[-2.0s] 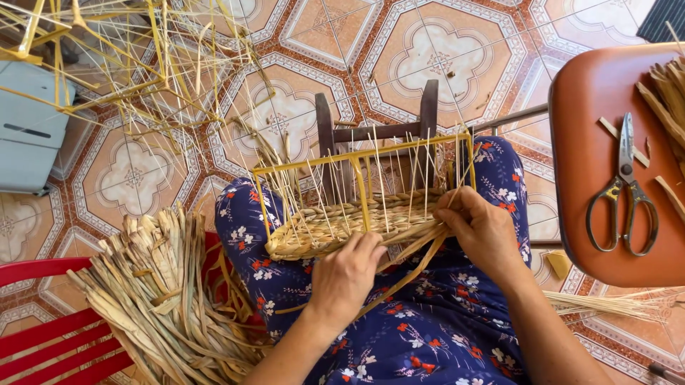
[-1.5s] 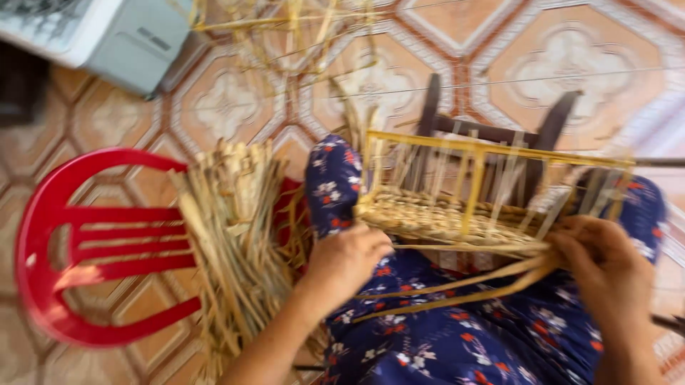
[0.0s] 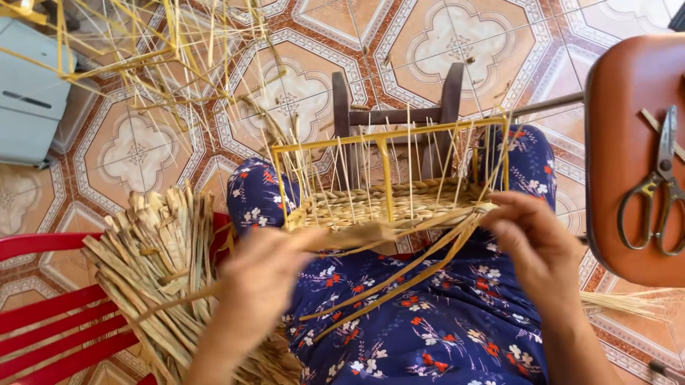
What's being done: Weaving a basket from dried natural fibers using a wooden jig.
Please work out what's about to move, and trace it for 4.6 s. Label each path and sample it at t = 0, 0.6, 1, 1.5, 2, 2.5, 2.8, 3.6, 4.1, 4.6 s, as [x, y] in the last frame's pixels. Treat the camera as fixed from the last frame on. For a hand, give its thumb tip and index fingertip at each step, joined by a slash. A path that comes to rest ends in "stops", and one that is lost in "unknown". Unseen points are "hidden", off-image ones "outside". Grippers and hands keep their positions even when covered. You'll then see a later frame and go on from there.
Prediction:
long dried fiber strand: [310, 244] [339, 239] [329, 241] [328, 242] [326, 242] [329, 241] [338, 245] [347, 274] [312, 246] [330, 269]
pair of dried fiber weaving strands: [401, 280] [404, 279] [397, 282] [397, 284] [399, 284] [400, 282] [452, 252] [445, 271] [441, 279] [354, 260]
left hand: [314, 256]/[320, 232] [451, 308]/[446, 260] [463, 306]/[462, 260] [491, 298]/[495, 256] [484, 291]/[490, 252] [476, 285]/[483, 250] [463, 272]/[472, 234] [469, 222]/[466, 215] [467, 222]/[455, 219] [432, 227]/[437, 211]
right hand: [498, 224]/[498, 197] [459, 237]/[461, 233] [456, 225]/[460, 220] [455, 224]/[459, 220] [458, 224]/[462, 220] [458, 225]/[462, 219] [469, 229]/[470, 219] [492, 230]/[498, 225] [486, 228]/[492, 221] [490, 196]/[490, 188]

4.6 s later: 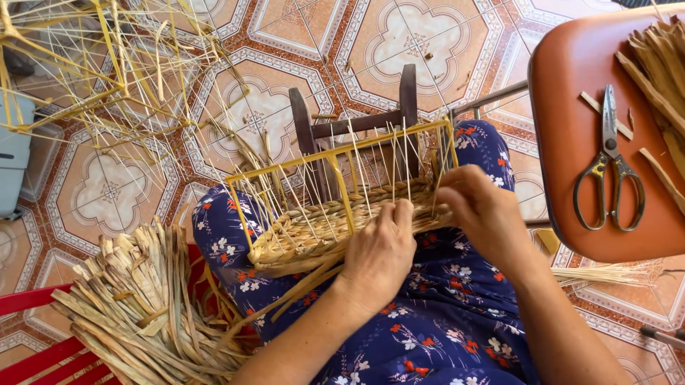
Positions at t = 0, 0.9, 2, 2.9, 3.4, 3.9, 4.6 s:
long dried fiber strand: [302, 287] [465, 157] [265, 261] [401, 98] [413, 94] [328, 185] [282, 278]
pair of dried fiber weaving strands: [326, 273] [324, 261] [297, 258] [287, 279] [299, 280] [369, 265] [343, 282]
left hand: [398, 228]/[400, 212] [408, 188]/[407, 195] [379, 232]/[376, 218] [379, 204]/[380, 198] [422, 232]/[413, 222] [353, 250]/[351, 241] [236, 297]/[228, 269]
right hand: [443, 192]/[443, 183] [426, 199]/[426, 202] [401, 231]/[397, 204] [418, 201]/[413, 199] [414, 201]/[416, 197] [396, 212]/[403, 207] [396, 212]/[402, 206]

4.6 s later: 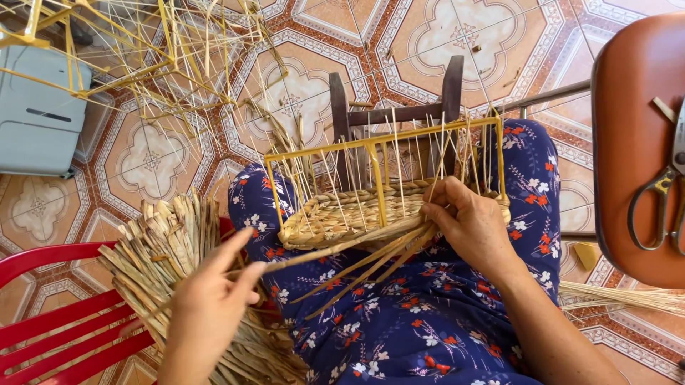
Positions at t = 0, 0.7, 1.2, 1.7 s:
long dried fiber strand: [305, 257] [281, 250] [271, 234] [276, 271]
pair of dried fiber weaving strands: [364, 269] [394, 229] [354, 159] [335, 204]
left hand: [259, 270]/[254, 242] [381, 229]/[392, 218] [406, 208]/[404, 192] [395, 233]/[400, 205]
right hand: [427, 206]/[434, 201] [419, 238]/[412, 204] [424, 207]/[427, 200] [413, 210]/[415, 211]

